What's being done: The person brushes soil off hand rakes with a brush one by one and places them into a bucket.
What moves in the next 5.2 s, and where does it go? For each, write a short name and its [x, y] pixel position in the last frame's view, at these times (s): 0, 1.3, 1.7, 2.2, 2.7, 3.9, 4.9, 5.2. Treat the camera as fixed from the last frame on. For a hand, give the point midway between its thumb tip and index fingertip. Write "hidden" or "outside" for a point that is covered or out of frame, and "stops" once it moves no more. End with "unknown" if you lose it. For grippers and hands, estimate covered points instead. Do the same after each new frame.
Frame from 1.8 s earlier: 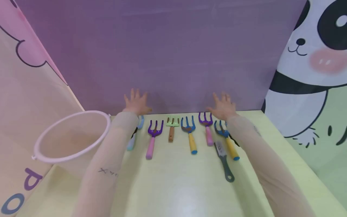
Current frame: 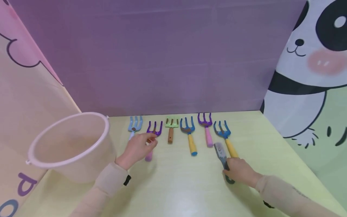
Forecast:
gray scrub brush: [223, 161] [222, 160] [224, 161] [226, 159] [227, 157] [226, 147] [221, 148] [219, 149]
left hand: [158, 139] [156, 145] [156, 146] [157, 148] [157, 151] [153, 150] [137, 140] [135, 137]
right hand: [226, 171] [225, 166] [226, 167] [228, 164] [225, 163] [226, 149] [221, 149] [219, 151]

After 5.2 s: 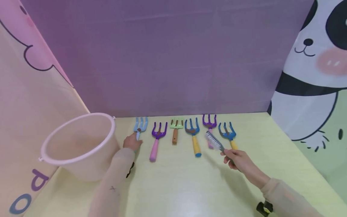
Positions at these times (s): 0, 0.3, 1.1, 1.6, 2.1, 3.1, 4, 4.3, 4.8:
gray scrub brush: [224, 151] [221, 152] [218, 150] [214, 149] [212, 148] [206, 144] [200, 146] [202, 150] [200, 148]
light blue hand rake: [139, 132] [138, 132] [139, 133] [145, 129] [153, 132] [171, 144] [174, 145] [174, 148] [176, 146]
left hand: [140, 137] [138, 136] [138, 135] [144, 132] [152, 135] [167, 148] [171, 149] [171, 152] [173, 149]
right hand: [223, 152] [221, 153] [219, 152] [214, 150] [213, 151] [207, 146] [200, 147] [203, 151] [200, 149]

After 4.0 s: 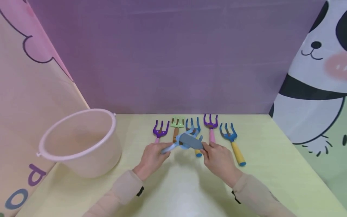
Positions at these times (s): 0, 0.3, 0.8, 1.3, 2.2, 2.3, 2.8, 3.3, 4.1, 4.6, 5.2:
gray scrub brush: [202, 146] [204, 151] [202, 149] [207, 151] [209, 152] [210, 154] [210, 151] [206, 150] [208, 148] stops
right hand: [202, 147] [205, 151] [202, 150] [208, 151] [210, 154] [211, 154] [211, 152] [206, 152] [209, 149] stops

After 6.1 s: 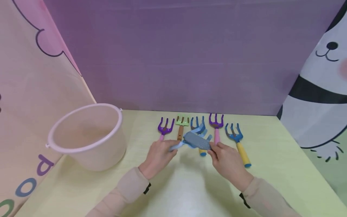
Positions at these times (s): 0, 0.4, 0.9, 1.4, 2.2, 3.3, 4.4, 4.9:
right hand: [210, 148] [215, 146] [207, 144] [211, 148] [213, 154] [210, 149] [217, 147] [217, 150]

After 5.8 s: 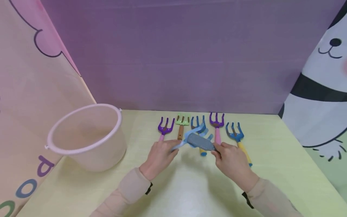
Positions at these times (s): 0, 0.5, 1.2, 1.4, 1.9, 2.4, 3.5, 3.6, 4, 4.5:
gray scrub brush: [213, 148] [212, 150] [217, 145] [222, 142] [238, 135] [232, 139] [235, 142] [234, 142] [235, 144] [236, 145]
light blue hand rake: [183, 143] [183, 145] [180, 145] [177, 145] [174, 137] [172, 135] [169, 138] [169, 138] [170, 138] [169, 135]
left hand: [181, 145] [180, 148] [177, 149] [174, 148] [170, 143] [170, 139] [167, 142] stops
right hand: [213, 149] [212, 151] [217, 145] [223, 142] [238, 136] [233, 140] [236, 142] [236, 142] [235, 144] [237, 145]

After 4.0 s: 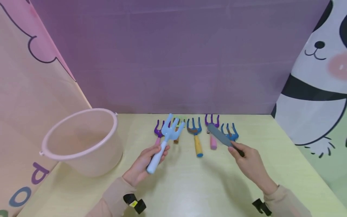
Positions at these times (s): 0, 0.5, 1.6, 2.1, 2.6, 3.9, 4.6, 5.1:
light blue hand rake: [166, 140] [166, 137] [93, 121] [73, 124] [89, 134] hidden [72, 157] [72, 157]
left hand: [164, 144] [163, 143] [86, 125] [58, 123] [86, 133] unknown

